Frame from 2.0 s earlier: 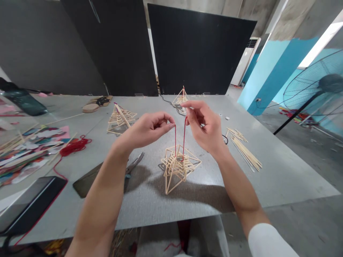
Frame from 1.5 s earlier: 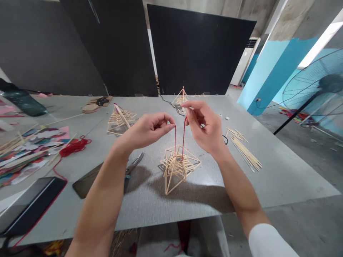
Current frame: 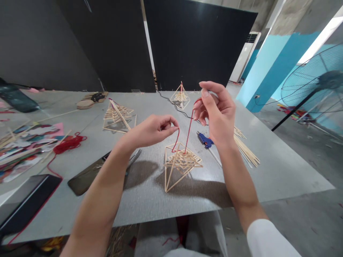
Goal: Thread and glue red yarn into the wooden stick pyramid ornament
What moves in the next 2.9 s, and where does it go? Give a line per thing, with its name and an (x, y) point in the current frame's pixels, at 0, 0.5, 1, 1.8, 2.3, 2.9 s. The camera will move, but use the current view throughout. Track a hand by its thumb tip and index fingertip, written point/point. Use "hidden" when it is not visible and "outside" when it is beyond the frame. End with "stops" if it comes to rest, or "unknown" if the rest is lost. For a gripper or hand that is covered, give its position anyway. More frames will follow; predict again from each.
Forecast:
short red yarn piece: (188, 139) (184, 145) (180, 143) (180, 139) (181, 139) (168, 144)
left hand: (177, 129)/(177, 131) (174, 125)/(173, 126) (173, 122)/(172, 124) (183, 119)/(182, 119) (181, 121)/(182, 121) (156, 123)/(156, 125)
right hand: (204, 90)/(195, 85) (182, 106)/(178, 104) (183, 108)/(178, 107) (183, 106)/(179, 104) (185, 104)/(182, 100) (197, 117)/(193, 111)

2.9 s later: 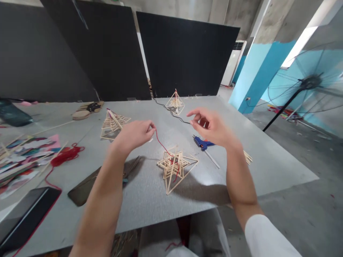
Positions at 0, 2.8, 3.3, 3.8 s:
short red yarn piece: (166, 149) (158, 160) stops
long red yarn strand: (43, 218) (43, 218) (41, 251) outside
right hand: (190, 123)/(187, 118) (187, 157)/(192, 164) (190, 157)/(197, 163) (164, 248)/(162, 238)

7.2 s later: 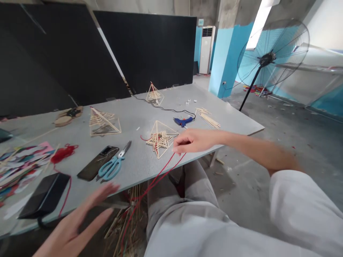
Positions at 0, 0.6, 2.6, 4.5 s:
long red yarn strand: (155, 178) (171, 144) (183, 184) (165, 188)
light blue scissors: (116, 161) (116, 161) (119, 158) (169, 220)
right hand: (175, 151)/(182, 154) (185, 138)/(195, 144) (198, 171)/(205, 181) (185, 169)/(185, 179)

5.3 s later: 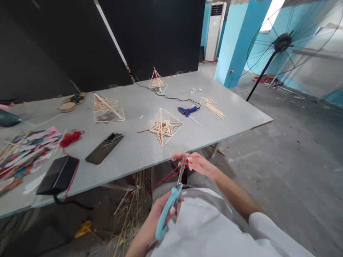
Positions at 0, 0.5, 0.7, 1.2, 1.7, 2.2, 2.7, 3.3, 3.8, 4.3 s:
long red yarn strand: (171, 173) (188, 160) (187, 157) (185, 154) (184, 156) (183, 160) (184, 159) (186, 158) (188, 162) hidden
light blue scissors: (175, 195) (172, 163) (168, 154) (166, 151) (168, 152) (170, 153) (172, 152) (173, 151) (174, 152) (176, 155)
left hand: (173, 210)/(183, 205) (167, 169)/(177, 180) (164, 157)/(172, 169) (162, 153)/(172, 163) (163, 156)/(172, 165) (166, 158)/(173, 166) (171, 155)/(176, 165) (164, 154)/(175, 166) (164, 155)/(176, 167) (166, 158)/(178, 172)
right hand: (189, 160)/(191, 171) (197, 139)/(190, 156) (192, 142)/(188, 154) (186, 138)/(186, 150) (187, 139)/(189, 151) (186, 139)/(191, 151) (184, 144)/(189, 156) (188, 144)/(192, 157) (190, 145)/(193, 158) unknown

